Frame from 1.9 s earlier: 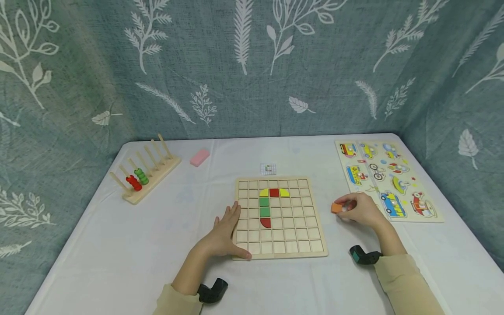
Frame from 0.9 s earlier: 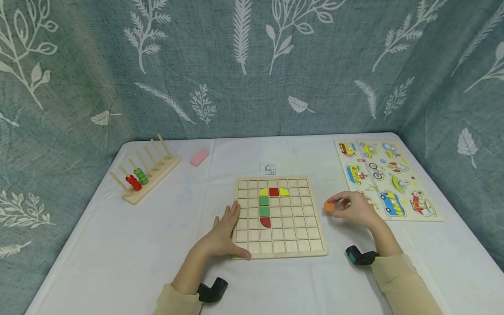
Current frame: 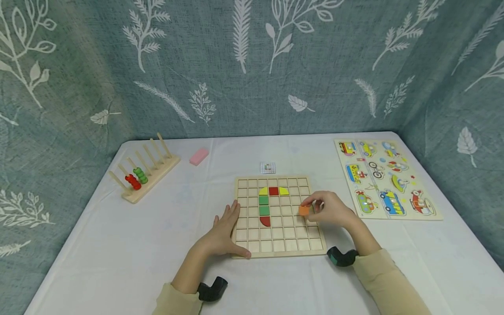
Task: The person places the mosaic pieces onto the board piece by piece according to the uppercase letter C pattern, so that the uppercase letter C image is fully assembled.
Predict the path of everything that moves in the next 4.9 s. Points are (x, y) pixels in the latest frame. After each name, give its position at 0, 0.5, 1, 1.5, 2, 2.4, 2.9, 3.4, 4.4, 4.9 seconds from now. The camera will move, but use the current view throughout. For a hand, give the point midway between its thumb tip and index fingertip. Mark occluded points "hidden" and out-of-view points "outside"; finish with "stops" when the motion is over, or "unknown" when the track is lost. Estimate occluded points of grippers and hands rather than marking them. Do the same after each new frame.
orange square tile: (303, 211) (292, 216) (278, 222) stops
right hand: (293, 211) (280, 216) (267, 221) (266, 220) (265, 220) (266, 219) (270, 214) (280, 210) (312, 201) (327, 202)

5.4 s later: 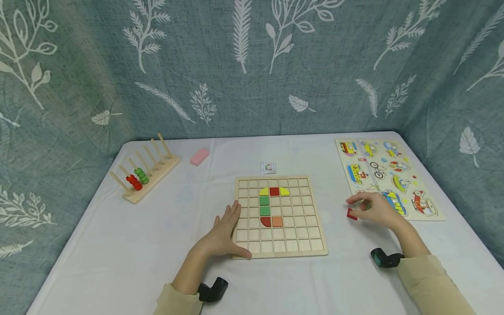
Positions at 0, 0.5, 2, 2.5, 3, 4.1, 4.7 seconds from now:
red quarter-circle tile: (351, 214) (352, 214) (349, 216) (350, 216) (350, 214) (336, 212) (315, 213)
right hand: (335, 206) (340, 211) (333, 215) (334, 216) (335, 213) (323, 212) (302, 213)

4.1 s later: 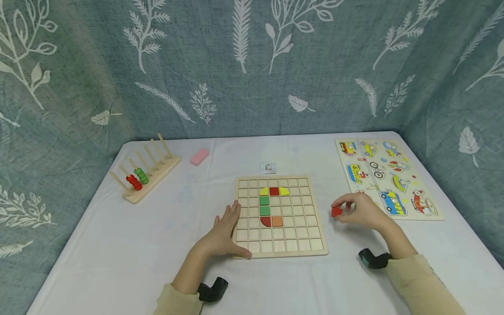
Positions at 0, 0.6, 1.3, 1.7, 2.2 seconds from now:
red quarter-circle tile: (336, 211) (315, 212) (298, 214) (293, 217) hidden
right hand: (323, 212) (302, 213) (284, 214) (280, 217) unknown

